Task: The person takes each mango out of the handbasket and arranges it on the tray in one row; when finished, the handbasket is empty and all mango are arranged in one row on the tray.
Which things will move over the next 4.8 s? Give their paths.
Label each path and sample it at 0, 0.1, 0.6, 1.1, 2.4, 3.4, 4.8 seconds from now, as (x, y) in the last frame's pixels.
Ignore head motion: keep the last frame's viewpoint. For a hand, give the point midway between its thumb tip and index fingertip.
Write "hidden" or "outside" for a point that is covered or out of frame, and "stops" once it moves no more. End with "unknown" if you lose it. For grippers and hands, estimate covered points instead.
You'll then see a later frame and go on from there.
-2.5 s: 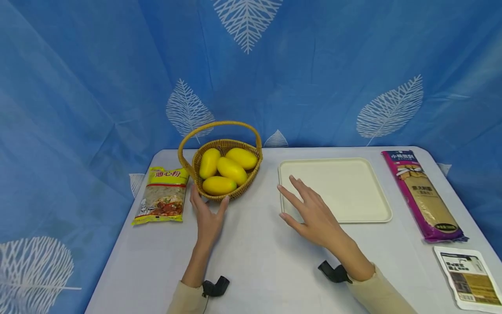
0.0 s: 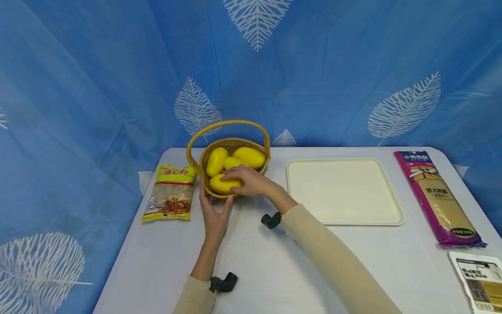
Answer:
yellow mango: (226, 184) (226, 182) (231, 177) (241, 171) (304, 180) (307, 182) (311, 180)
right hand: (226, 185) (227, 183) (233, 179) (243, 174) (309, 181) (314, 186) (278, 174)

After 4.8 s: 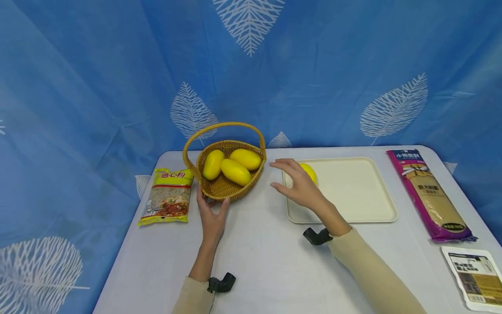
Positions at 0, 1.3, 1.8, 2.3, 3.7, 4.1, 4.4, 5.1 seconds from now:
yellow mango: (235, 172) (233, 171) (234, 171) (235, 171) (245, 165) (271, 164) (295, 163) (328, 170)
right hand: (273, 175) (230, 177) (232, 177) (232, 176) (245, 170) (271, 171) (298, 170) (331, 171)

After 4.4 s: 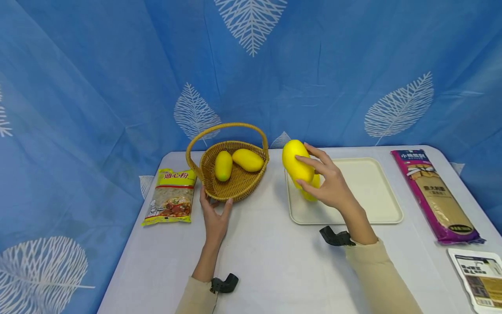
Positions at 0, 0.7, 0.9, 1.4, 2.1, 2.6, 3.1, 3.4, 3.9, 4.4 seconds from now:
yellow mango: (298, 163) (332, 170) (332, 174) (327, 181) stops
right hand: (300, 171) (334, 172) (334, 173) (331, 180) (333, 183) (336, 183) (327, 165) (299, 165) (265, 171) (242, 166)

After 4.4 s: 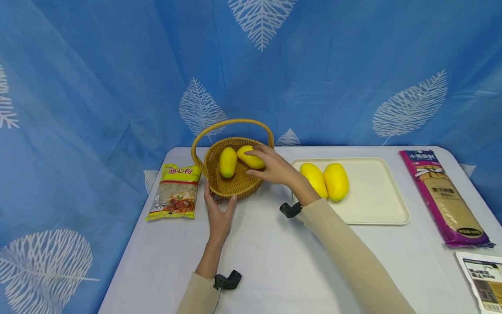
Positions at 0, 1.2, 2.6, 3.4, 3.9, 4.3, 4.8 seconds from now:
yellow mango: (252, 157) (245, 160) (244, 158) (255, 163) (283, 165) (326, 161) (357, 166)
right hand: (248, 163) (241, 165) (243, 163) (256, 172) (286, 176) (329, 171) (360, 175)

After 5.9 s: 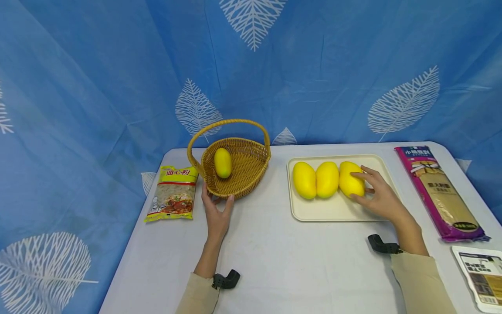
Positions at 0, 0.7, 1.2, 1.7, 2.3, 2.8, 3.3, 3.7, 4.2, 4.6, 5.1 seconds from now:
right hand: (354, 186) (355, 186) (347, 171) (293, 178) (263, 180) (244, 174) (227, 167) (220, 164) (218, 170) (222, 168) (222, 168)

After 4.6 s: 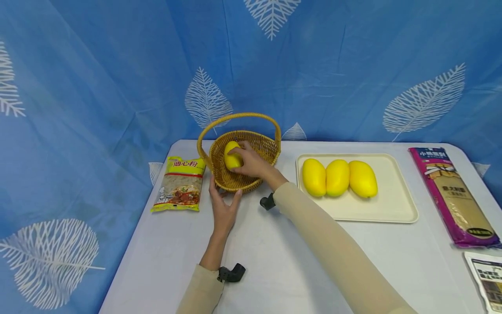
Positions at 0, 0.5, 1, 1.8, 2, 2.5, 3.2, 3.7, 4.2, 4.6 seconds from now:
yellow mango: (233, 156) (233, 155) (238, 156) (255, 162) (260, 163) (287, 163) (354, 157) (392, 166) (390, 177) (389, 180)
right hand: (230, 162) (231, 161) (237, 165) (255, 173) (262, 174) (290, 176) (357, 170) (396, 174) (397, 182) (396, 184)

